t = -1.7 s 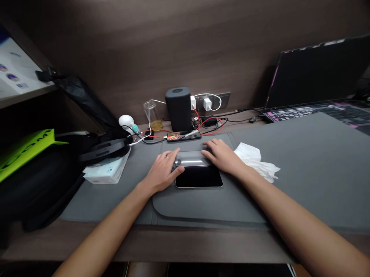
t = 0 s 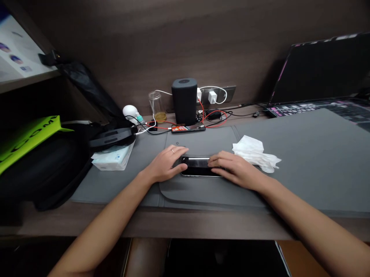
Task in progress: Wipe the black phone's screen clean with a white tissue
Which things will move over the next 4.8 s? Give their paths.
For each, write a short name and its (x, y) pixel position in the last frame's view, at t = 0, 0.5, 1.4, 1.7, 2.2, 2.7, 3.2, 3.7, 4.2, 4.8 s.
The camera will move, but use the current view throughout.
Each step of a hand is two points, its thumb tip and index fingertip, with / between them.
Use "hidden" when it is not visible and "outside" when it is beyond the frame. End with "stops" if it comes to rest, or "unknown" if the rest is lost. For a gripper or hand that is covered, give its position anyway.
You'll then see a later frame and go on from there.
white tissue: (256, 153) (256, 153) (256, 153) (256, 153) (256, 153) (256, 153) (256, 153) (256, 153) (256, 153) (244, 150)
clear screen protector: (198, 162) (200, 164) (200, 166) (201, 165) (203, 166) (203, 168) (202, 167) (203, 166) (202, 165) (204, 167)
left hand: (187, 165)/(190, 150) (190, 173)/(193, 154) (191, 178)/(195, 156) (191, 176)/(194, 156) (192, 176)/(194, 159) (190, 177)/(193, 159) (191, 179)/(192, 159) (187, 176)/(186, 158) (187, 178)/(189, 155) (189, 177)/(193, 160)
right hand: (215, 168)/(208, 169) (215, 172)/(206, 157) (216, 177)/(206, 161) (216, 178)/(206, 161) (220, 176)/(210, 158) (221, 177)/(214, 159) (222, 177)/(215, 160) (221, 178)/(214, 160) (225, 164)/(218, 157) (249, 161)/(243, 154)

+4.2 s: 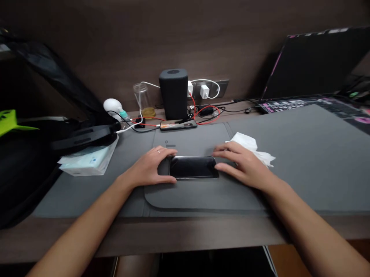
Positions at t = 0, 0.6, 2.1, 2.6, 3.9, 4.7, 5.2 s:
white tissue: (249, 146) (238, 148) (255, 161) (261, 169) (215, 166) (205, 166) (178, 166)
black phone: (194, 168) (197, 168) (196, 167) (196, 170) (193, 166) (192, 167) (184, 170)
left hand: (177, 181)/(180, 155) (180, 180)/(184, 160) (180, 180)/(184, 160) (180, 180)/(183, 160) (180, 178)/(180, 160) (180, 178)/(180, 160) (180, 178)/(175, 163)
right hand: (219, 165)/(211, 157) (244, 161)/(238, 152) (256, 153)/(251, 155) (256, 154)/(252, 156) (223, 169)/(218, 169) (203, 167)/(201, 172) (185, 167)/(179, 172)

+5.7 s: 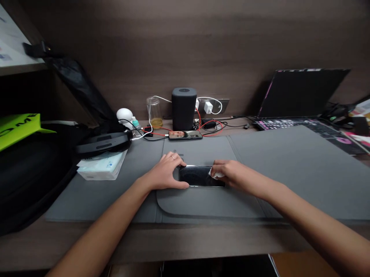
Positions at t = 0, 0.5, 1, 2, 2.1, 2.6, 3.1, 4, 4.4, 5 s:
white tissue: (216, 175) (206, 176) (210, 174) (216, 171) (216, 169) (218, 170) (219, 170) (218, 175) stops
right hand: (219, 175)/(213, 180) (211, 177)/(202, 181) (214, 176)/(208, 180) (216, 174)/(213, 173) (216, 177)/(213, 174) (222, 187)/(216, 175) (221, 183)/(215, 175) (221, 186)/(215, 181) stops

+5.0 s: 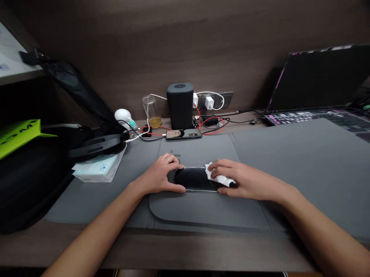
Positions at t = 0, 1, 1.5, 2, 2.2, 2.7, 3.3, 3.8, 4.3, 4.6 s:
white tissue: (217, 176) (193, 176) (212, 180) (182, 174) (183, 178) (188, 174) (201, 174) (215, 173) (209, 176) (183, 174)
black phone: (198, 179) (185, 176) (197, 179) (196, 183) (195, 185) (196, 182) (194, 179) (197, 178) (196, 178) (192, 183)
right hand: (220, 188)/(211, 181) (201, 186)/(190, 182) (218, 180)/(212, 186) (188, 175)/(182, 179) (189, 177)/(186, 182) (194, 176)/(189, 181) (206, 176)/(202, 181) (220, 176)/(215, 182) (214, 178)/(210, 183) (190, 178)/(187, 181)

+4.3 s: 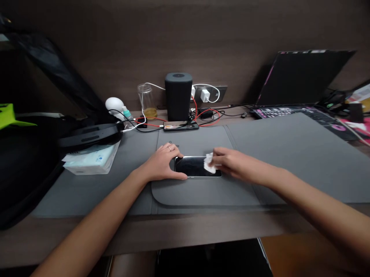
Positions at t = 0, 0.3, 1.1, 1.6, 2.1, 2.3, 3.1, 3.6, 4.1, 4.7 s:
white tissue: (209, 163) (185, 163) (190, 165) (187, 163) (185, 164) (214, 165) (198, 165) (177, 161) (202, 159) (201, 167)
black phone: (197, 166) (193, 171) (184, 167) (193, 171) (190, 172) (197, 167) (190, 166) (185, 169) (194, 167) (192, 168)
left hand: (187, 177)/(184, 160) (188, 178)/(184, 161) (187, 178)/(184, 160) (187, 177)/(183, 161) (187, 178)/(183, 160) (186, 178)/(183, 160) (186, 177)/(184, 157) (187, 178)/(180, 161) (185, 177)/(184, 158) (179, 164)/(186, 155)
right hand: (214, 165)/(210, 169) (192, 165)/(189, 169) (196, 167)/(194, 171) (194, 166)/(193, 169) (194, 167)/(190, 169) (216, 167)/(214, 172) (204, 168)/(199, 171) (183, 162)/(179, 162) (208, 160)/(202, 163) (209, 171)/(201, 171)

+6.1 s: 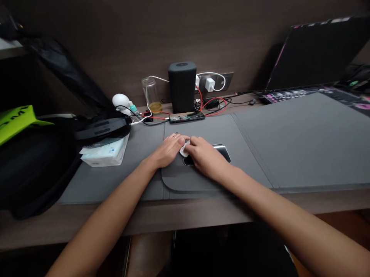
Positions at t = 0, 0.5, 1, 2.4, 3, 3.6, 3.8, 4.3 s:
white tissue: (184, 149) (219, 149) (201, 156) (214, 152) (246, 138) (257, 141) stops
black phone: (221, 153) (203, 155) (194, 157) (202, 155) (208, 154) (222, 150) stops
left hand: (185, 137)/(194, 140) (185, 136)/(192, 146) (187, 140)/(192, 149) (195, 167)/(191, 149) (197, 173)/(195, 144) (195, 173)/(195, 132) (195, 173)/(196, 133) (195, 170)/(194, 133)
right hand: (196, 153)/(187, 155) (225, 152)/(217, 154) (210, 159)/(204, 161) (220, 157)/(214, 160) (231, 142)/(227, 132) (182, 169)/(184, 146) (182, 171)/(183, 145) (180, 170)/(181, 142)

